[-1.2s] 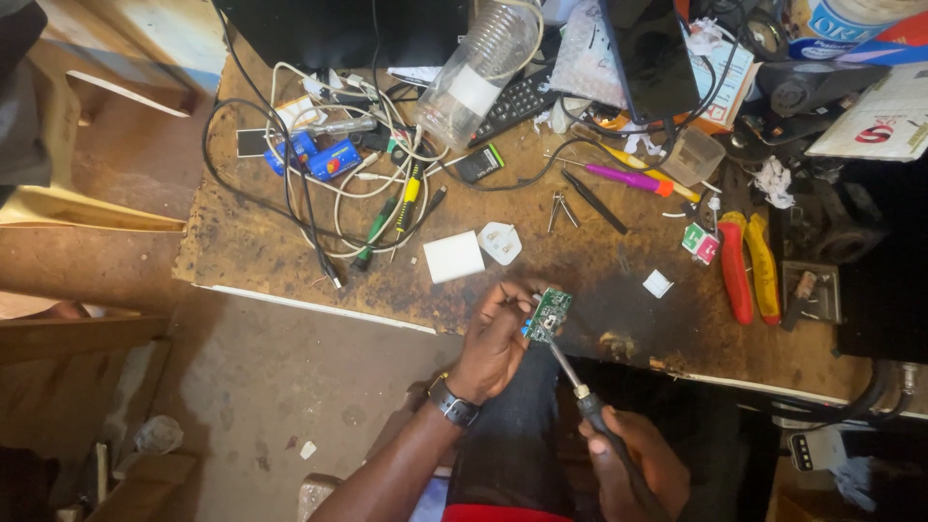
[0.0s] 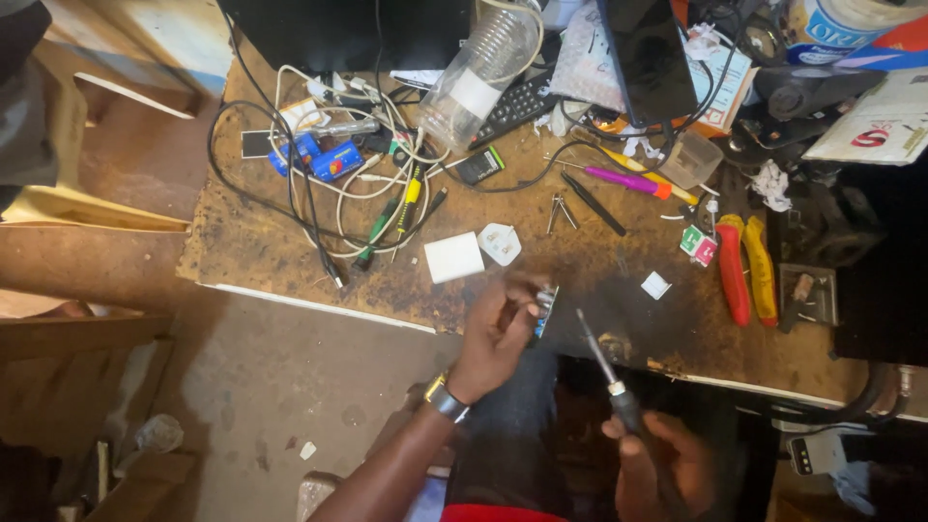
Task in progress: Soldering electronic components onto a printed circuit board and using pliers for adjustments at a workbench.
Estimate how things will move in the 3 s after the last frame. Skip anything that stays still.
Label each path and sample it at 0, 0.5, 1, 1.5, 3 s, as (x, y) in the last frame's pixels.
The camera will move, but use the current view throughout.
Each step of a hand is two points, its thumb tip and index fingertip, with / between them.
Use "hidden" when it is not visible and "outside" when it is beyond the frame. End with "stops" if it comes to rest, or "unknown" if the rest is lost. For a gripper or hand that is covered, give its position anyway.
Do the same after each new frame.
small green circuit board: (544, 313) (546, 282) stops
black-handled soldering iron: (628, 412) (620, 371) (592, 363) stops
red and yellow pliers: (742, 249) (742, 249) (742, 249) (742, 249) (714, 389)
left hand: (534, 304)/(536, 310) (543, 311)/(546, 299) (601, 384)/(599, 395) (590, 373)/(597, 372) (600, 384)/(599, 392)
right hand: (632, 443)/(652, 422) (659, 447)/(647, 391) (585, 453)/(619, 358) (712, 379)/(701, 372) (766, 471)/(726, 367)

